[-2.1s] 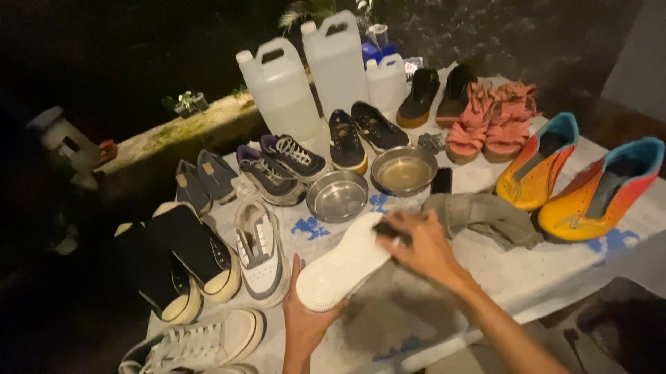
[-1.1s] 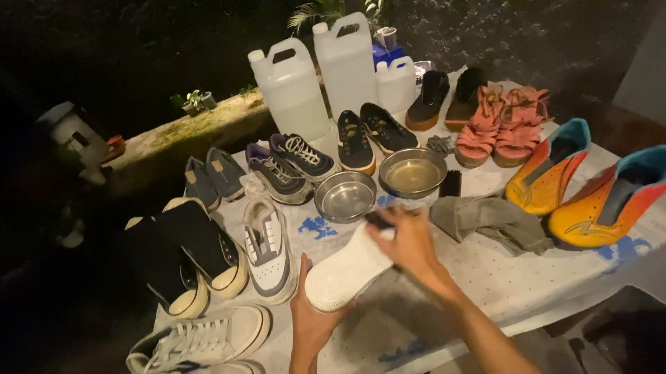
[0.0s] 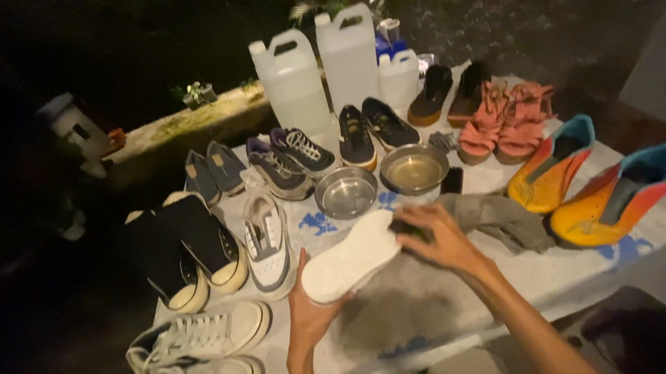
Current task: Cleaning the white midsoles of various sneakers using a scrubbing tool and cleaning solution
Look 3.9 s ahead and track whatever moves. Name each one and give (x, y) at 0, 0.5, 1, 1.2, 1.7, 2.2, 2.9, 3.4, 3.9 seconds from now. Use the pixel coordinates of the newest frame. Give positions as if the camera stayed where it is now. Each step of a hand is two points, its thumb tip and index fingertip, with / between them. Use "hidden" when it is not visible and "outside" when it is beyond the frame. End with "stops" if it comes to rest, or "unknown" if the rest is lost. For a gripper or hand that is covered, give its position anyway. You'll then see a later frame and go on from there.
black scrubbing brush: (408, 229) (410, 241) (389, 212) (387, 205) (408, 219) (413, 237) (401, 240) (387, 250) (360, 267)
right hand: (398, 241)/(393, 213) (408, 260)/(393, 228) (379, 222)/(376, 204) (372, 208)/(384, 198) (398, 232)/(392, 208) (407, 255)/(402, 221) (392, 256)/(395, 222) (376, 269)/(382, 236) (342, 292)/(353, 254)

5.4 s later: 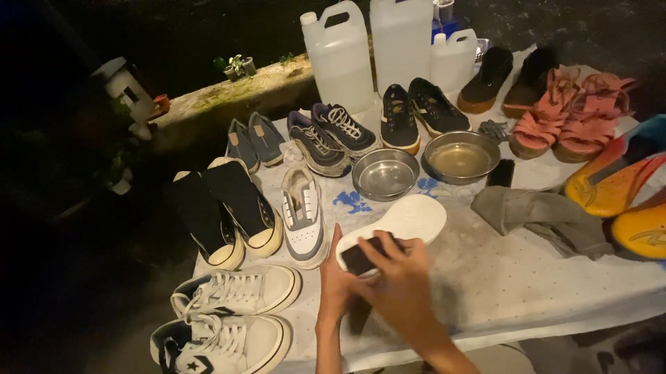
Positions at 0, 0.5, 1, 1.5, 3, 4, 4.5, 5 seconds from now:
black scrubbing brush: (366, 256) (413, 179) (373, 173) (373, 176) (386, 176) stops
grey cloth: (539, 218) (539, 218) (539, 218) (539, 218) (528, 234) (458, 216) (481, 232) (393, 227)
right hand: (342, 278)/(360, 242) (398, 191)/(407, 161) (365, 184)/(373, 166) (364, 189)/(379, 166) (546, 210)/(530, 195) (459, 180)/(442, 178) (431, 201)/(425, 188) (377, 237)/(371, 218)

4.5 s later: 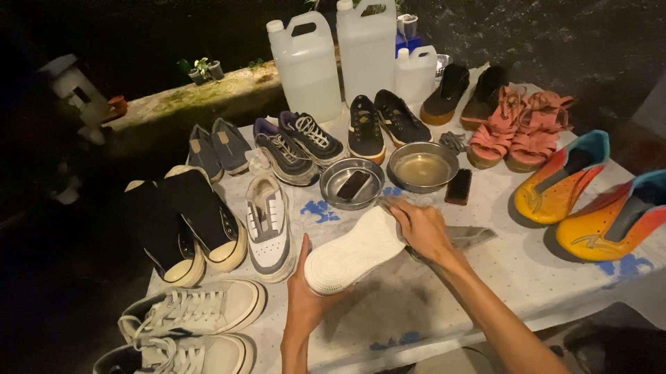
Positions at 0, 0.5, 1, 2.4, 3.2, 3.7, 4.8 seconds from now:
grey cloth: (442, 239) (358, 237) (324, 267) (415, 222) (408, 243) (407, 244) (348, 269)
left hand: (352, 288)/(301, 235) (350, 288)/(297, 233) (326, 273)/(286, 240) (352, 290)/(283, 238) (351, 289)/(287, 233) (350, 290)/(286, 236) (331, 274)/(292, 237)
right hand: (395, 210)/(389, 197) (342, 247)/(336, 228) (302, 289)/(299, 282) (397, 200)/(406, 203) (378, 207)/(376, 203) (339, 245)/(338, 238) (352, 286)/(309, 300)

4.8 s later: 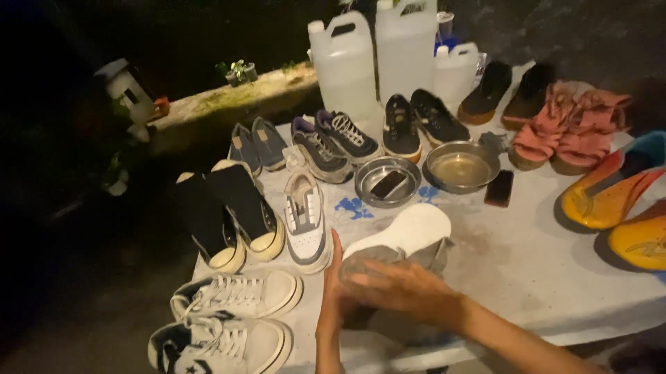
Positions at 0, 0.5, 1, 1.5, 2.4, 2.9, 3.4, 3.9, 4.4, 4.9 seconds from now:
grey cloth: (387, 260) (396, 259) (423, 243) (452, 243) (419, 232) (428, 210) (431, 220) (446, 244) (427, 266) (399, 273)
left hand: (368, 265)/(330, 227) (380, 275)/(326, 224) (385, 276)/(328, 222) (383, 278)/(330, 222) stops
right hand: (389, 278)/(347, 288) (378, 289)/(364, 284) (416, 259)/(402, 247) (447, 226)/(440, 214) (412, 224)/(402, 225) (428, 197)/(410, 184) (422, 200)/(421, 199) (450, 229)/(445, 223) (411, 268)/(414, 252) (398, 285)/(382, 262)

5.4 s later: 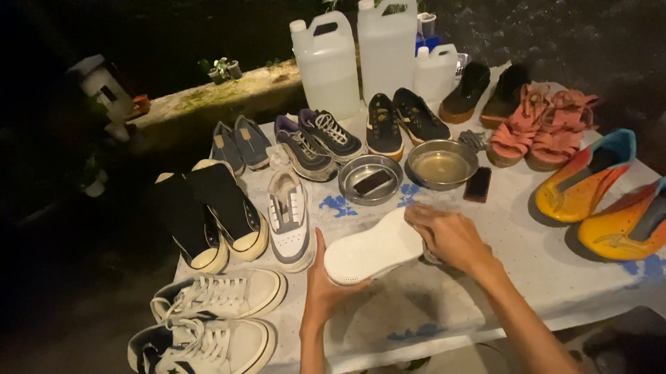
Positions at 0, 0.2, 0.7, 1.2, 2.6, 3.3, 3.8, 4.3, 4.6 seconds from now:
grey cloth: (428, 244) (428, 255) (413, 225) (432, 257) (418, 239) (418, 239) (406, 251) (381, 266) (404, 252)
left hand: (369, 280)/(311, 226) (369, 282)/(313, 224) (369, 280)/(314, 225) (368, 280)/(314, 224) (367, 280)/(313, 225) (368, 280)/(311, 225) (365, 284)/(306, 227) (342, 264)/(309, 225) (366, 278)/(305, 224)
right hand: (415, 226)/(405, 211) (424, 261)/(409, 249) (401, 213)/(395, 201) (438, 256)/(426, 246) (414, 235)/(408, 222) (411, 216)/(407, 203) (330, 253)/(323, 247) (363, 278)/(338, 284) (422, 257)/(380, 274)

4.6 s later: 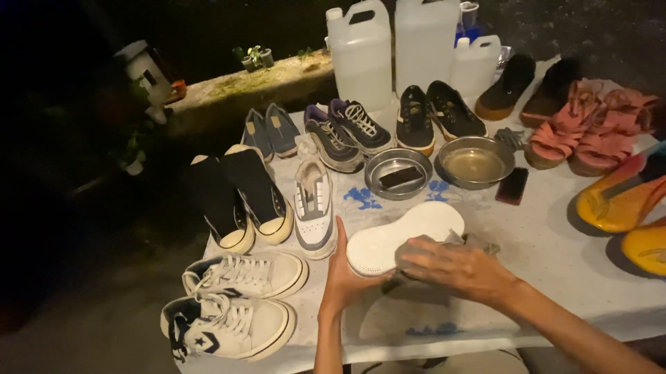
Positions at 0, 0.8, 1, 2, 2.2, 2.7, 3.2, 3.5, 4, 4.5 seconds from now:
grey cloth: (432, 250) (423, 233) (437, 252) (444, 248) (422, 252) (447, 217) (431, 243) (444, 223) (450, 254) (390, 260)
left hand: (391, 273)/(332, 215) (394, 273)/(335, 216) (386, 273)/(338, 219) (395, 273)/(367, 229) (394, 274)/(365, 231) (393, 273)/(367, 229) (394, 273)/(365, 231) (394, 274)/(369, 232) (393, 270)/(364, 231) (367, 257)/(361, 228)
right hand: (450, 257)/(406, 270) (426, 250)/(416, 228) (357, 259)/(352, 236) (373, 250)/(365, 236) (395, 227)/(390, 219) (443, 198)/(440, 188) (400, 212)/(392, 216) (433, 198)/(429, 196) (447, 238)/(451, 232) (373, 276)/(354, 267)

